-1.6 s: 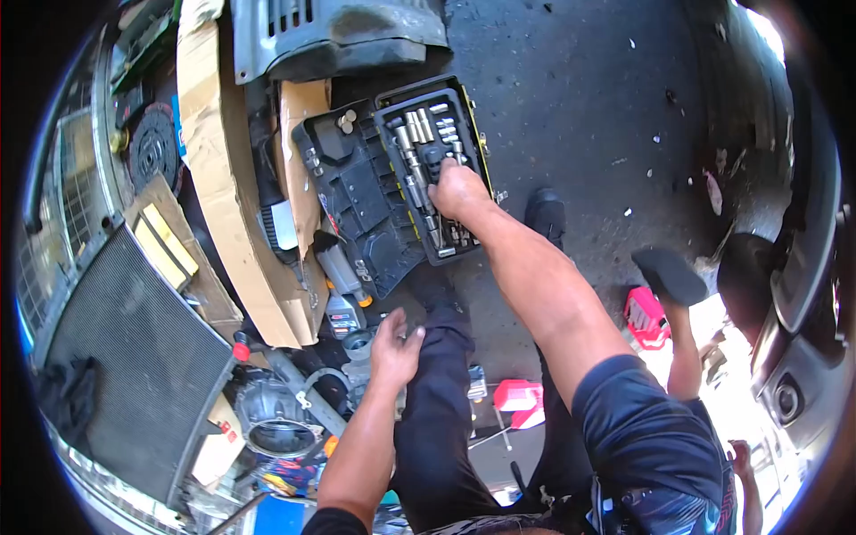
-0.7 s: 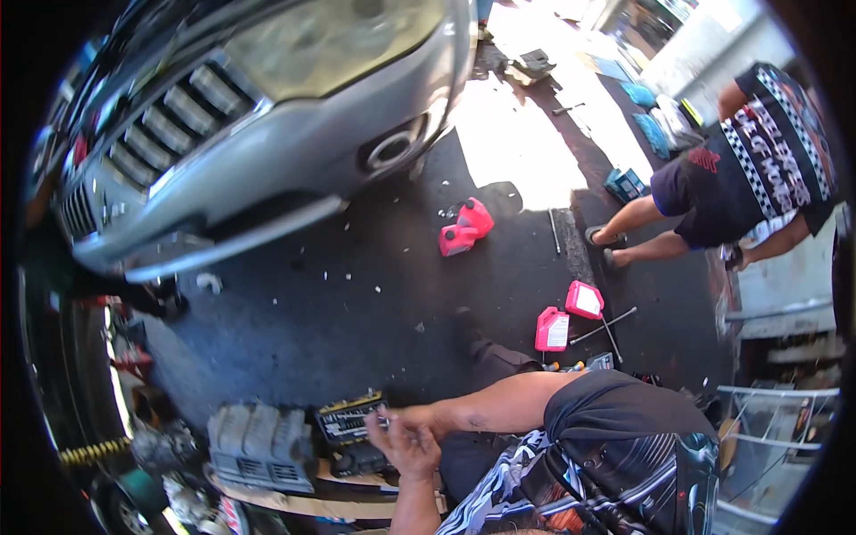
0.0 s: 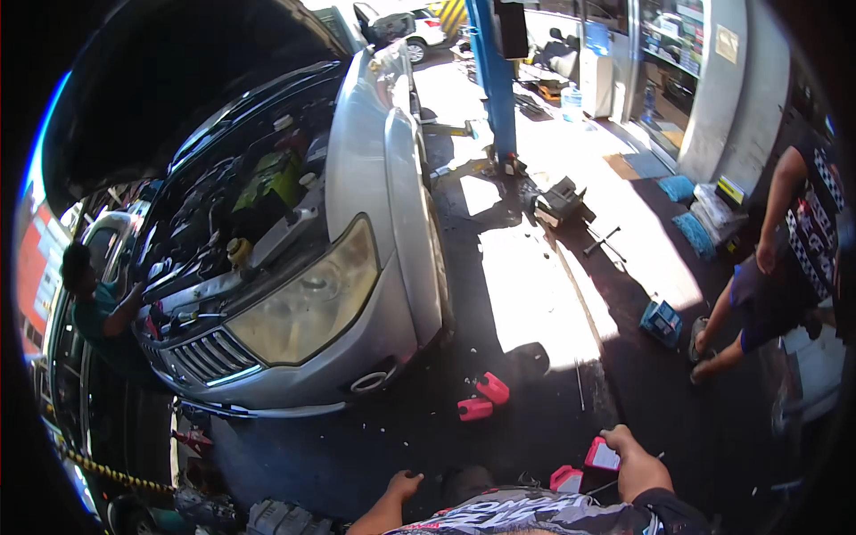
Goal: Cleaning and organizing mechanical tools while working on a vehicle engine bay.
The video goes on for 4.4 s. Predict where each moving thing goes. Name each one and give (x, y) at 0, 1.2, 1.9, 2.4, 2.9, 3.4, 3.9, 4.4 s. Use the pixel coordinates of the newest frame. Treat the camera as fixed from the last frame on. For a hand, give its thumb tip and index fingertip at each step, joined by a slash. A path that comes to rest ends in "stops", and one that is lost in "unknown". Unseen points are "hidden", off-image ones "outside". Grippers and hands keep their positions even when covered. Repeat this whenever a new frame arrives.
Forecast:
ratchet wrench with teal handle: hidden (544, 244) (545, 248) (533, 314) (525, 443) outside outside (242, 530)
red cleaning rag: (151, 321) (151, 321) (151, 321) (151, 321) (151, 321) (151, 321) (151, 321) (168, 306)
left hand: (423, 474)/(409, 473) (415, 240)/(391, 242) (419, 235)/(396, 236) (474, 245)/(447, 244) (529, 440)/(517, 444) (529, 525)/(529, 525) outside outside/(262, 529)
right hand: (599, 433)/(610, 435) (557, 277)/(564, 280) (553, 271)/(553, 275) (542, 320)/(541, 318) (513, 435)/(498, 436) (427, 466)/(426, 455) (171, 388)/(171, 371) (167, 303)/(172, 292)

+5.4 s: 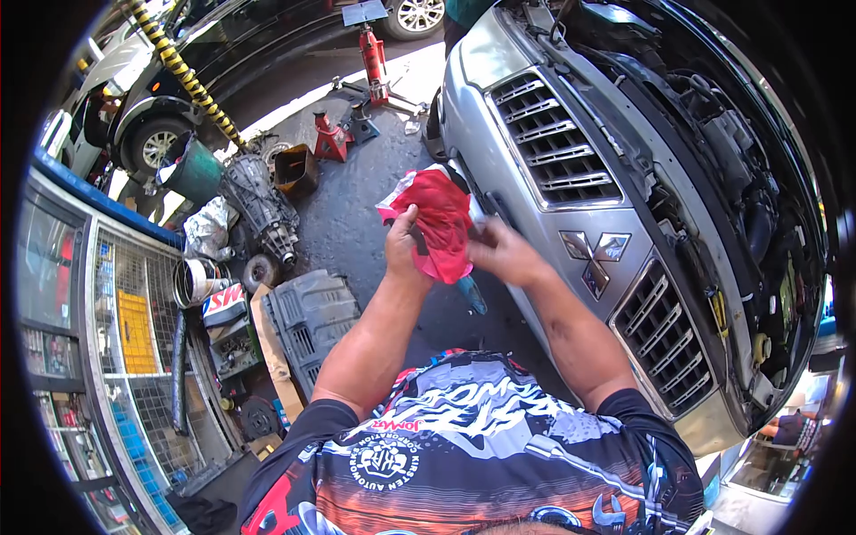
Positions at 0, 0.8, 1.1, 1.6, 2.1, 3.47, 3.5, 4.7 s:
ratchet wrench with teal handle: (461, 278) (418, 228) (430, 239) (461, 245) (447, 231) (518, 232) (523, 235) (493, 236)
red cleaning rag: (435, 221) (413, 174) (430, 191) (436, 214) (446, 163) (497, 208) (495, 227) (474, 210)
left hand: (415, 204)/(435, 186) (406, 153)/(414, 137) (430, 159)/(434, 149) (447, 183)/(460, 174) (420, 135)/(428, 108) (480, 181)/(496, 146) (484, 201)/(503, 162) (485, 178)/(485, 146)
right hand: (464, 249)/(466, 229) (414, 265)/(422, 256) (430, 274)/(442, 253) (483, 299)/(486, 278) (441, 295)/(430, 268) (532, 293)/(534, 266) (550, 292)/(552, 268) (485, 284)/(493, 275)

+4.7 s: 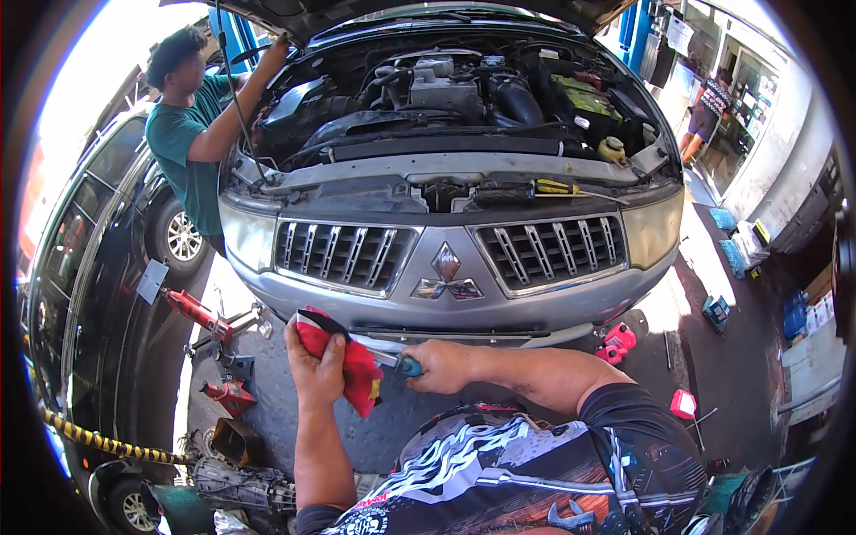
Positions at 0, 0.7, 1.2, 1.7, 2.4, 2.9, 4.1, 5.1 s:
ratchet wrench with teal handle: (379, 356) (369, 361) (356, 336) (351, 326) (313, 326) (321, 350) (273, 323) (302, 201)
red cleaning rag: (348, 361) (339, 337) (375, 350) (388, 367) (359, 365) (358, 371) (334, 384) (359, 217)
left hand: (331, 333)/(308, 314) (298, 317)/(297, 307) (349, 326)/(353, 317) (351, 320)/(324, 295) (301, 297)/(284, 297) (295, 315)/(284, 315) (261, 291)/(244, 280) (267, 177)/(254, 172)
right hand: (412, 384)/(411, 371) (390, 390)/(385, 375) (401, 386)/(396, 364) (384, 368)/(375, 361) (362, 366)/(353, 337) (376, 394)/(369, 356) (302, 370)/(300, 367) (361, 231)/(359, 204)

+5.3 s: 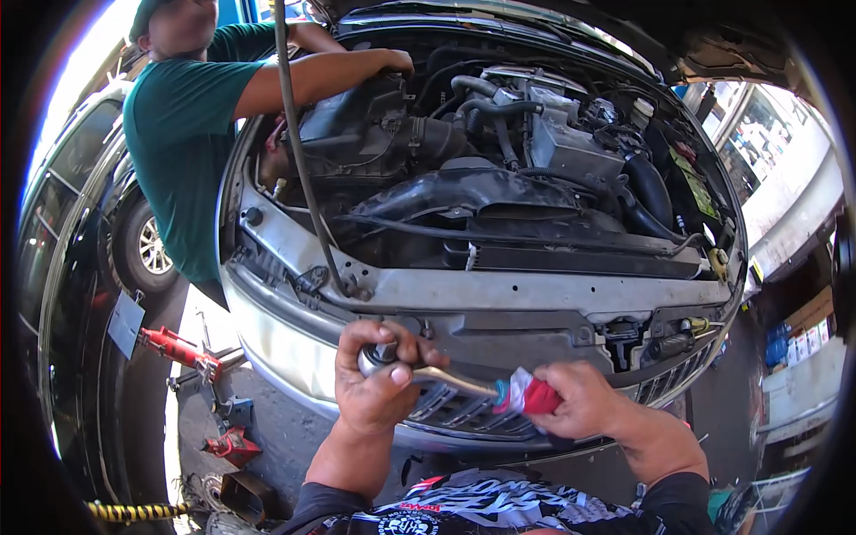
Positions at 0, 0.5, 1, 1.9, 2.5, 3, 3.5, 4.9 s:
ratchet wrench with teal handle: (455, 380) (440, 391) (466, 385) (467, 385) (452, 390) (471, 436) (471, 421) (620, 434)
red cleaning rag: (534, 395) (537, 403) (547, 359) (542, 374) (489, 415) (490, 452) (540, 452) (657, 395)
left hand: (406, 370)/(382, 334) (395, 398)/(398, 361) (415, 415)/(423, 376) (427, 399)/(425, 373) (425, 398)/(424, 370) (482, 434)/(485, 416) (398, 368)/(406, 352) (609, 447)/(598, 435)
right hand: (529, 415)/(534, 381) (543, 426)/(534, 384) (569, 359)/(562, 341) (553, 387)/(545, 354) (505, 417)/(507, 397) (480, 453)/(489, 421) (541, 475)/(542, 431) (673, 370)/(678, 335)

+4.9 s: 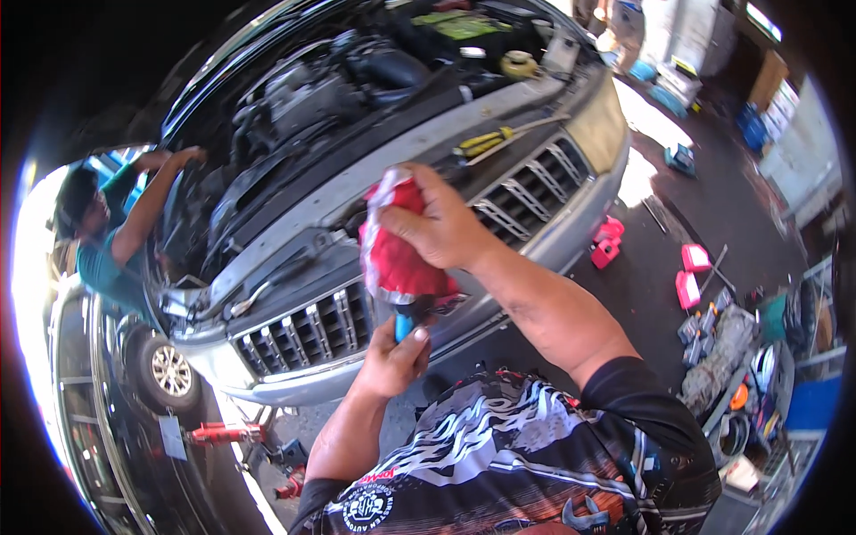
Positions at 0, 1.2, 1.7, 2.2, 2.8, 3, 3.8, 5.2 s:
ratchet wrench with teal handle: (404, 310) (429, 390) (482, 380) (620, 394) (667, 382) (680, 383) (640, 355) (656, 350)
red cleaning rag: (401, 250) (480, 410) (539, 409) (587, 416) (621, 397) (622, 373) (650, 313) (656, 311)
left hand: (425, 328)/(431, 319) (403, 405)/(406, 383) (445, 401)/(443, 384) (593, 422)/(594, 392) (614, 392)/(627, 380) (617, 369)/(638, 361) (661, 304)/(658, 282) (660, 323)/(675, 289)
right hand: (383, 216)/(385, 179) (465, 381)/(466, 364) (561, 387)/(567, 379) (610, 385)/(608, 383) (675, 374)/(672, 372) (684, 373)/(685, 370) (635, 372)/(642, 362) (647, 387)/(657, 382)

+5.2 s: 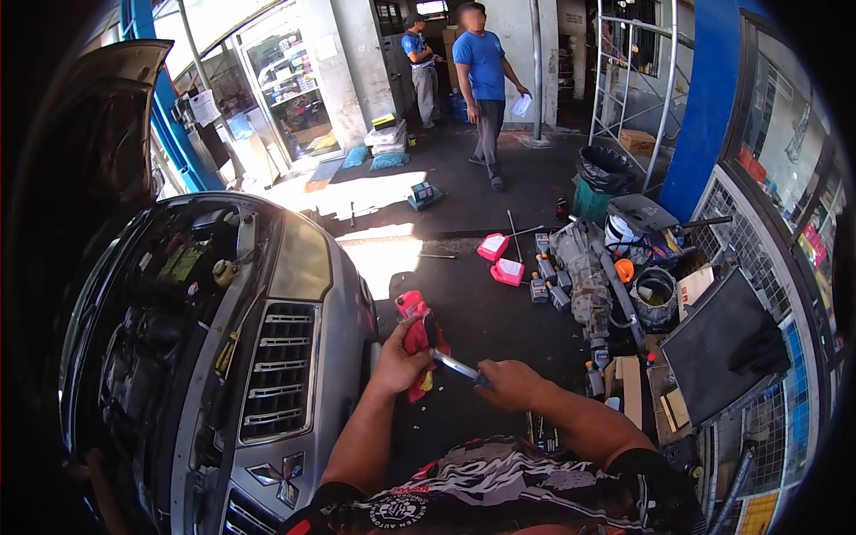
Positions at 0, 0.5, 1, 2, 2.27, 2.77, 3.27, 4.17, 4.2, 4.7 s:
ratchet wrench with teal handle: (452, 364) (455, 370) (459, 361) (557, 317) (560, 333) (557, 315) (509, 301) (596, 369) (596, 372) (601, 397)
red cleaning rag: (420, 345) (422, 348) (437, 317) (556, 335) (562, 344) (555, 316) (506, 278) (587, 365) (588, 367) (590, 392)
left hand: (430, 349)/(420, 317) (427, 345)/(415, 319) (451, 317)/(443, 301) (563, 322)/(561, 322) (573, 325)/(570, 329) (582, 310)/(580, 311) (504, 299)/(518, 319) (599, 375)/(600, 383) (599, 378)/(601, 387) (598, 401)/(603, 411)
right hand: (480, 388)/(487, 376) (478, 397)/(486, 383) (469, 392)/(481, 380) (567, 342)/(555, 336) (563, 350)/(558, 360) (528, 357)/(526, 361) (456, 372)/(455, 372) (544, 404)/(536, 410) (541, 411)/(532, 417) (546, 429)/(534, 448)

